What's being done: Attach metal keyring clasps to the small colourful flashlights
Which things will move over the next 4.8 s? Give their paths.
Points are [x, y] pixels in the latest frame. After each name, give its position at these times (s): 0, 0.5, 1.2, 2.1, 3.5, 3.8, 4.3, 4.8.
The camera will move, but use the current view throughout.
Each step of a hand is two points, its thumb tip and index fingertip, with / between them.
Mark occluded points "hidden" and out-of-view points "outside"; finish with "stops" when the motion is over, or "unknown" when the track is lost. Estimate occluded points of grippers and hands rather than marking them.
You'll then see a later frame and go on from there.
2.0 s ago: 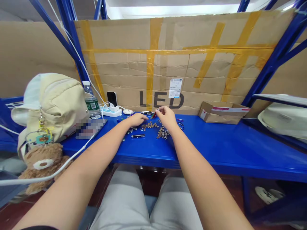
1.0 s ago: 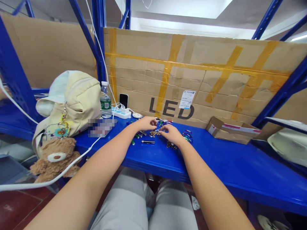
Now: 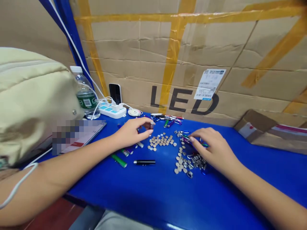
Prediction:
small red flashlight: [148, 126] [151, 129] [147, 134] [145, 135] stops
left hand: [150, 132]/[153, 128] [155, 133]/[158, 128] [149, 141]/[153, 135] [148, 142]/[153, 136] [148, 143]/[151, 140] stops
right hand: [191, 140]/[189, 141] [168, 144]/[167, 145] [154, 148]/[157, 151] [159, 144]/[158, 144] [155, 135]/[153, 137] [154, 137]/[151, 137] [154, 149]/[154, 147] [154, 138]/[154, 137]

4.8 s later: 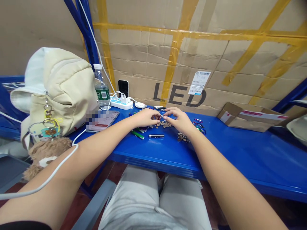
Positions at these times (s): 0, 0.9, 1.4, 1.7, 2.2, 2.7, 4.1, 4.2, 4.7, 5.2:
small red flashlight: [157, 118] [158, 116] [159, 119] [161, 119] [164, 119] [164, 115] [160, 117] [160, 117] [163, 117] [167, 120]
keyring clasp with carabiner: hidden hidden hidden hidden hidden hidden [194, 127] [194, 127] [180, 119] [170, 122]
small flashlight end cap: hidden hidden [177, 119] [167, 113] [167, 117] [167, 113] hidden hidden hidden hidden
left hand: [159, 121]/[160, 120] [159, 121]/[161, 119] [160, 124]/[163, 121] [163, 122]/[163, 123] [163, 121]/[164, 120] [163, 118]/[165, 116] [161, 120]/[163, 119] [161, 120]/[163, 119] [162, 120]/[163, 120] [167, 123]/[165, 124]
right hand: [163, 117]/[163, 117] [184, 123]/[185, 124] [178, 118]/[177, 119] [168, 114]/[167, 114] [168, 117]/[169, 120] [168, 114]/[167, 113] [194, 132]/[192, 132] [193, 131]/[192, 132] [177, 116]/[178, 116] [167, 116]/[168, 117]

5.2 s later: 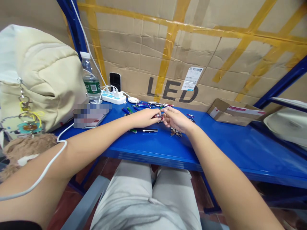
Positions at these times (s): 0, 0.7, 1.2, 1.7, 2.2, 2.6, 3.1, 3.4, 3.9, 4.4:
small red flashlight: [160, 115] [158, 111] [154, 113] [154, 113] [155, 114] [156, 106] hidden hidden hidden hidden
keyring clasp with carabiner: [164, 117] [161, 113] [162, 112] [158, 113] [158, 114] [162, 108] hidden hidden hidden hidden
left hand: [161, 118]/[159, 119] [160, 112]/[154, 115] [159, 117]/[151, 119] [156, 120]/[152, 122] [155, 121]/[150, 120] [157, 111]/[150, 109] [154, 99]/[154, 99] [138, 114]/[142, 116] [145, 113]/[148, 110] [149, 118]/[152, 116]
right hand: [161, 110]/[162, 112] [158, 117]/[159, 117] [162, 113]/[162, 115] [159, 116]/[159, 116] [157, 117]/[157, 116] [164, 112]/[162, 107] [171, 112]/[169, 105] [164, 120]/[162, 120] [160, 121]/[158, 121] [161, 117]/[160, 118]

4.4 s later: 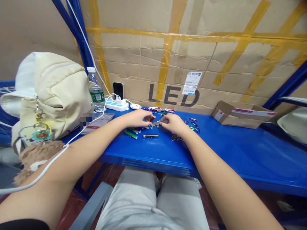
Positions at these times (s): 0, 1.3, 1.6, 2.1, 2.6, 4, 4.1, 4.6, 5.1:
small red flashlight: [151, 118] [153, 121] [152, 120] [152, 119] [151, 119] [151, 120] [151, 121] [156, 118] [158, 119]
small flashlight end cap: hidden hidden hidden hidden hidden [172, 119] [172, 120] [162, 115] [162, 120]
left hand: [149, 123]/[152, 121] [152, 124]/[156, 122] [151, 125]/[154, 123] [151, 124]/[154, 122] [150, 125]/[154, 122] [151, 126]/[152, 124] [151, 126]/[153, 124] [153, 123]/[156, 122] [155, 119]/[154, 120]
right hand: [161, 123]/[160, 123] [163, 127]/[163, 127] [162, 121]/[162, 120] [159, 123]/[160, 120] [161, 120]/[161, 120] [174, 119]/[174, 119] [174, 119]/[173, 120] [161, 116]/[162, 118] [161, 120]/[164, 122]

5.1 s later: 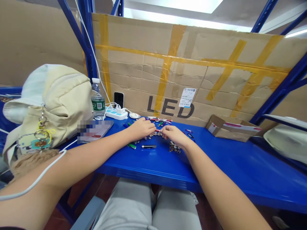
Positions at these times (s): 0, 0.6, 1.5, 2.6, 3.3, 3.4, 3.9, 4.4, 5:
small red flashlight: [157, 130] [156, 129] [152, 126] [154, 126] [151, 128] [152, 128] [154, 129] [149, 124] hidden
keyring clasp with carabiner: hidden hidden [178, 124] [160, 127] [161, 127] [159, 127] [158, 128] [162, 125] hidden
left hand: [154, 130]/[153, 131] [156, 130]/[155, 129] [154, 128]/[154, 127] [156, 127]/[152, 130] [156, 130]/[151, 132] [155, 131]/[152, 133] [154, 131]/[153, 132] [150, 125]/[151, 121] [142, 122]/[143, 120]
right hand: [160, 131]/[162, 133] [161, 126]/[164, 131] [177, 123]/[176, 126] [159, 129]/[162, 133] [160, 128]/[161, 132] [159, 129]/[160, 132] [157, 130]/[159, 131] [163, 129]/[163, 127] [163, 132]/[162, 131]

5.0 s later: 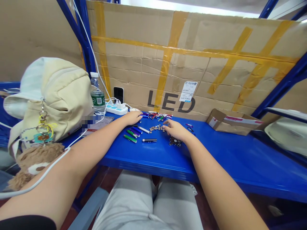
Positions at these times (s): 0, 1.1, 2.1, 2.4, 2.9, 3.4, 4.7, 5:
small purple flashlight: hidden hidden hidden hidden [148, 116] [151, 120] [156, 121] [152, 116]
left hand: [142, 117]/[143, 115] [149, 120]/[147, 120] [146, 123]/[147, 121] [146, 124]/[147, 120] [151, 120]/[149, 120] [153, 124]/[155, 123] [159, 126]/[160, 125] [155, 120]/[154, 120]
right hand: [163, 126]/[162, 126] [166, 124]/[164, 125] [169, 124]/[166, 126] [168, 124]/[166, 126] [159, 129]/[156, 127] [159, 128]/[157, 129] [163, 124]/[159, 122] [164, 125]/[162, 124]

